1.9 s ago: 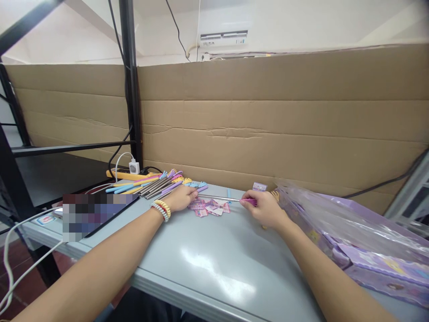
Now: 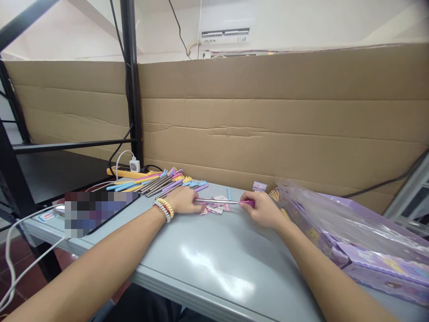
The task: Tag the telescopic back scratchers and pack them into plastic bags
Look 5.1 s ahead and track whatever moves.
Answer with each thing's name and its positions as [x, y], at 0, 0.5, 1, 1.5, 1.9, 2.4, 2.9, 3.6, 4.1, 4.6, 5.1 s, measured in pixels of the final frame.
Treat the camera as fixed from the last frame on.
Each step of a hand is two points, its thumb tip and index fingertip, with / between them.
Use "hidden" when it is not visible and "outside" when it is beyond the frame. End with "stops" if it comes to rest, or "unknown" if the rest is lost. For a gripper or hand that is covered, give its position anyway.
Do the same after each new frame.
pink telescopic back scratcher: [221, 201] [219, 198] [220, 200] [218, 199] [219, 197] [220, 200] [219, 203] [223, 202] [235, 194] [243, 194] [258, 194]
left hand: [204, 207]/[191, 207] [199, 200]/[191, 205] [195, 197]/[191, 200] [192, 196]/[190, 198] [189, 193]/[192, 194] [190, 197]/[196, 193] [193, 198]/[194, 199] [204, 201]/[201, 200] [212, 196]/[208, 204] [218, 203]/[214, 203] [166, 159]/[166, 152]
right hand: [243, 203]/[243, 208] [241, 202]/[240, 205] [239, 203]/[241, 208] [238, 204]/[239, 207] [239, 201]/[239, 206] [240, 204]/[240, 209] [237, 207]/[236, 211] [241, 206]/[240, 210] [252, 191]/[257, 194] [247, 188]/[242, 192] [259, 185]/[256, 192]

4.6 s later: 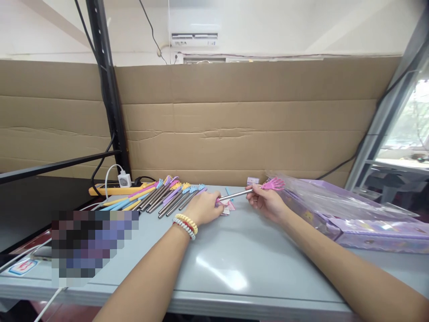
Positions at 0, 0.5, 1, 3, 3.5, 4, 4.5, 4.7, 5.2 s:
pink telescopic back scratcher: [247, 191] [259, 189] [251, 195] hidden hidden hidden hidden hidden hidden
pink handle grip: hidden [162, 167] [153, 182] hidden hidden hidden hidden hidden hidden
yellow telescopic back scratcher: [264, 206] [264, 206] [264, 206] [261, 202] [260, 201] [259, 203] [258, 207] [258, 208] [243, 216]
clear plastic bag with purple label: [253, 183] [253, 183] [253, 183] [260, 203] [260, 202] [259, 205] [258, 210] [258, 210] [245, 222]
left hand: [225, 204]/[220, 205] [163, 168]/[161, 161] [152, 186]/[152, 179] [203, 203]/[197, 193] [205, 204]/[197, 194] [206, 206]/[197, 194] [205, 207]/[197, 195] [205, 205]/[197, 193] [210, 195]/[199, 167]
right hand: [250, 185]/[245, 189] [259, 180]/[256, 188] [249, 186]/[248, 194] [258, 199]/[261, 201] [257, 207]/[264, 209] [255, 207]/[261, 206] [252, 209]/[258, 206] [253, 209]/[255, 208] [242, 224]/[239, 219]

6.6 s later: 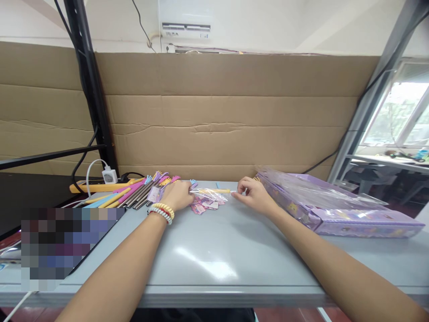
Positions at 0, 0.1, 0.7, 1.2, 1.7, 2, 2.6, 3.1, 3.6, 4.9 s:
yellow telescopic back scratcher: [200, 191] [200, 191] [203, 193] [205, 192] [207, 192] [212, 191] [218, 196] [220, 191] [224, 195] [248, 170]
left hand: [189, 195]/[189, 195] [189, 196]/[189, 195] [194, 198]/[194, 195] [191, 195]/[190, 195] [195, 197]/[193, 195] [196, 199]/[192, 196] [200, 196]/[196, 197] [199, 198]/[191, 196] [205, 196]/[197, 196] [205, 209]/[195, 192]
right hand: [234, 194]/[241, 197] [232, 195]/[238, 199] [230, 201]/[234, 202] [235, 197]/[240, 200] [235, 196]/[239, 201] [239, 194]/[243, 199] [230, 205]/[240, 207] [236, 198]/[244, 202] [234, 203]/[242, 207] [247, 176]/[248, 183]

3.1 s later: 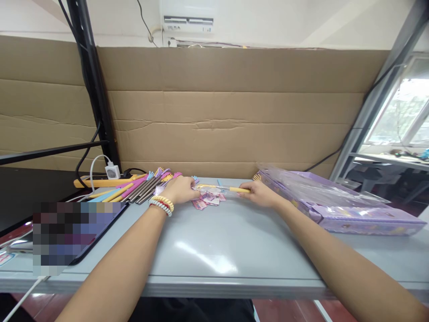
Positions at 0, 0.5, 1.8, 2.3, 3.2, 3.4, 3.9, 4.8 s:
yellow telescopic back scratcher: [221, 188] [225, 192] [249, 167] [253, 176] [231, 184] [230, 185] [227, 187] [225, 195]
clear plastic bag with purple label: [202, 191] [206, 193] [199, 194] [205, 195] [173, 203] stops
left hand: [200, 194]/[192, 192] [206, 192]/[198, 192] [206, 205]/[196, 188] [210, 193]/[203, 183] [207, 193]/[212, 191] [206, 196]/[213, 191] [218, 192]/[220, 192] [225, 196]/[219, 203]
right hand: [237, 194]/[245, 198] [235, 199]/[243, 204] [248, 173]/[249, 180] [239, 178]/[239, 181] [240, 178]/[235, 182] [239, 180]/[240, 182] [234, 183]/[235, 184] [228, 197]/[231, 202]

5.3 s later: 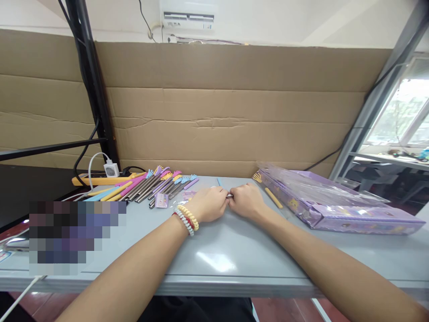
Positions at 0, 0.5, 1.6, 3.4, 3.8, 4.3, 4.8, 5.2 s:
yellow telescopic back scratcher: [229, 196] [225, 198] [227, 197] [196, 169] [195, 166] [196, 165] [223, 160] [287, 190]
left hand: [228, 201]/[225, 202] [232, 208]/[221, 204] [232, 211]/[223, 202] unknown
right hand: [231, 197]/[234, 201] [224, 203]/[231, 204] [230, 199]/[233, 202] [257, 183]/[266, 187] [259, 173]/[268, 178] [264, 167]/[276, 179] [302, 151]/[314, 149] [242, 179]/[239, 169]

